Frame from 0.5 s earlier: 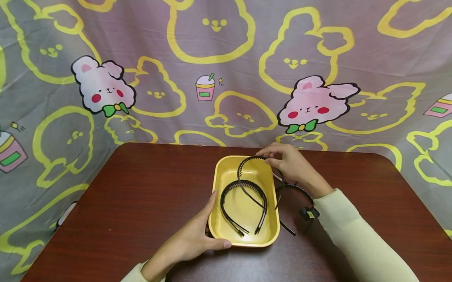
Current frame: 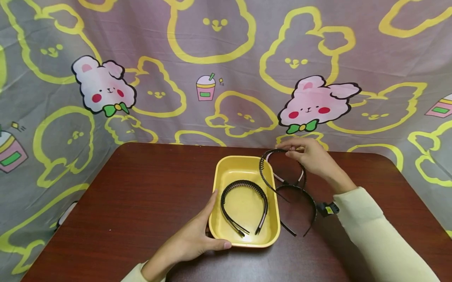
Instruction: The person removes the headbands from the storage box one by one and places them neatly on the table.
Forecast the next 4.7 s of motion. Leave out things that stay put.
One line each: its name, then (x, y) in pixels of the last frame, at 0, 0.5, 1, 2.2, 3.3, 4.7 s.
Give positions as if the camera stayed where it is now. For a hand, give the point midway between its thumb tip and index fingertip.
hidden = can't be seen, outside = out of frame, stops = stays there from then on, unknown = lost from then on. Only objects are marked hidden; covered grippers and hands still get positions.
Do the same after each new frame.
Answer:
black toothed headband: (282, 174) (299, 170) (309, 168) (324, 170) stops
right hand: (282, 151) (297, 148) (308, 146) (326, 153) (325, 155) (329, 150)

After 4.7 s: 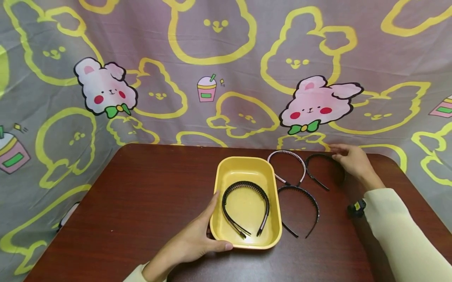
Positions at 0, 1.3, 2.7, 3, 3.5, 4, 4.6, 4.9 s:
right hand: (331, 151) (309, 155) (271, 176) (265, 177) (257, 179) (250, 180) (245, 181) (244, 180)

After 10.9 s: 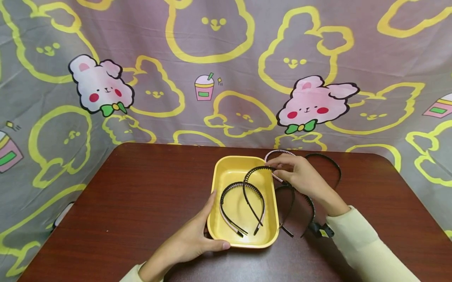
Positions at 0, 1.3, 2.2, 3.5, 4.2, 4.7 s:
thick black headband: (268, 196) (316, 206) (337, 215) stops
right hand: (269, 170) (315, 181) (333, 190) stops

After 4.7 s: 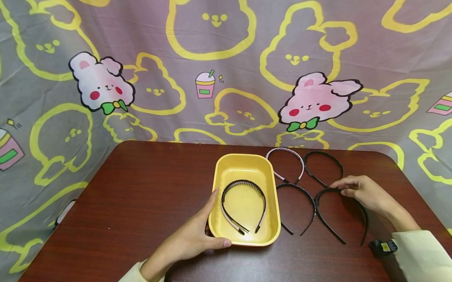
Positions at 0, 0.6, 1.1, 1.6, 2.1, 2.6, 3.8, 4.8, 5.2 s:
right hand: (337, 191) (337, 188) (333, 185) (327, 183) (315, 180) (300, 181) (269, 178) (246, 182) (241, 181)

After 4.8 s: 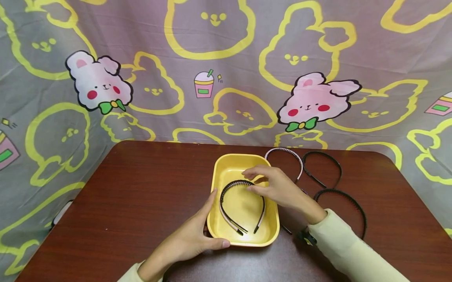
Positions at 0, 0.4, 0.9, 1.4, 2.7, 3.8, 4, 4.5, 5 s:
right hand: (245, 182) (240, 181) (238, 180) (238, 179) (240, 183) (241, 180) (240, 180) (239, 178) (244, 171)

